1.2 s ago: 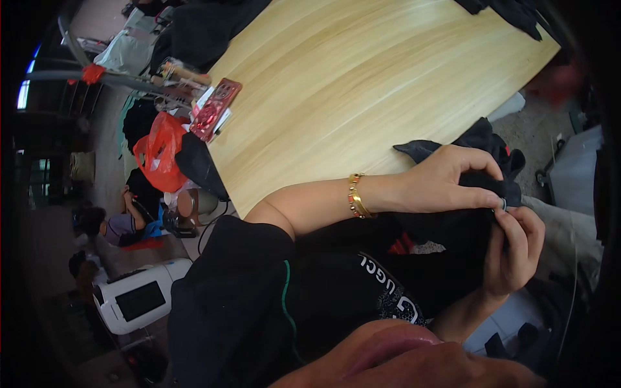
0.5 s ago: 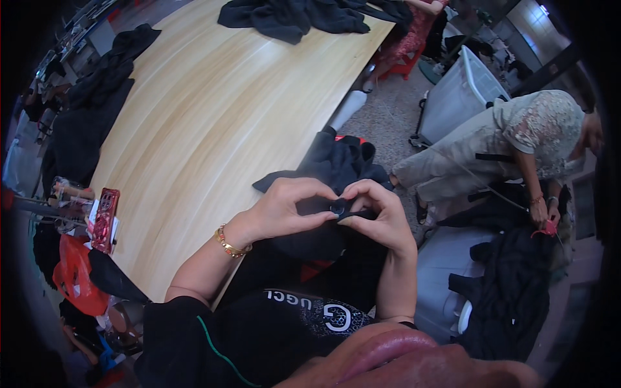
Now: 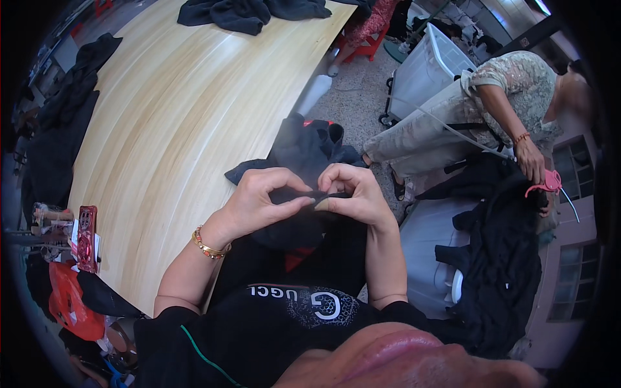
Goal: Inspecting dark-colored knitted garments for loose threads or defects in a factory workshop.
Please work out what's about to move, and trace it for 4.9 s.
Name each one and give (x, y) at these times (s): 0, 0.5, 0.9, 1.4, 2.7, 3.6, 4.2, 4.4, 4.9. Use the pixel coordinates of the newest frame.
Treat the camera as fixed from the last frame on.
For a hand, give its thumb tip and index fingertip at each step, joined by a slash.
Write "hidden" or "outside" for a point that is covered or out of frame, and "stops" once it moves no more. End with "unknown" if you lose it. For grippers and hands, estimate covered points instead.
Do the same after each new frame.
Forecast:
dark gray knitted garment: (299, 184) (297, 192) (290, 198) (307, 188) (294, 189) (296, 193) (299, 186) (298, 183) (295, 187)
left hand: (304, 204)/(304, 193) (293, 200)/(296, 193) (292, 168)/(292, 162) (263, 167)/(261, 170) (313, 199)/(308, 171) (304, 196)/(306, 175) (299, 192)/(303, 182) (295, 192)/(298, 185) (276, 174)/(273, 163)
right hand: (320, 208)/(324, 190) (313, 204)/(320, 191) (342, 182)/(340, 169) (393, 144)/(396, 135) (321, 183)/(319, 177) (323, 198)/(321, 170) (321, 191)/(327, 183) (318, 192)/(320, 182) (348, 186)/(346, 174)

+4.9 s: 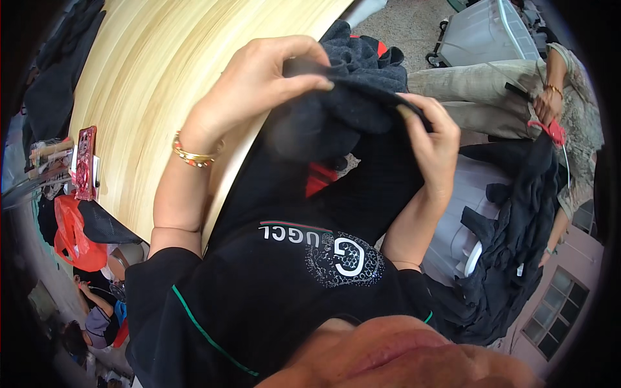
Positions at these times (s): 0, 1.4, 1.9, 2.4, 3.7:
dark gray knitted garment: (340, 97) (347, 97) (345, 96) (375, 101) (372, 104)
left hand: (318, 76)/(316, 62) (280, 86)/(268, 93) (278, 84)/(267, 92) (365, 115)/(367, 115) (371, 149)/(376, 114)
right hand: (404, 112)/(404, 96) (454, 112)/(463, 98) (453, 110)/(464, 98) (376, 166)/(371, 152) (384, 146)/(387, 124)

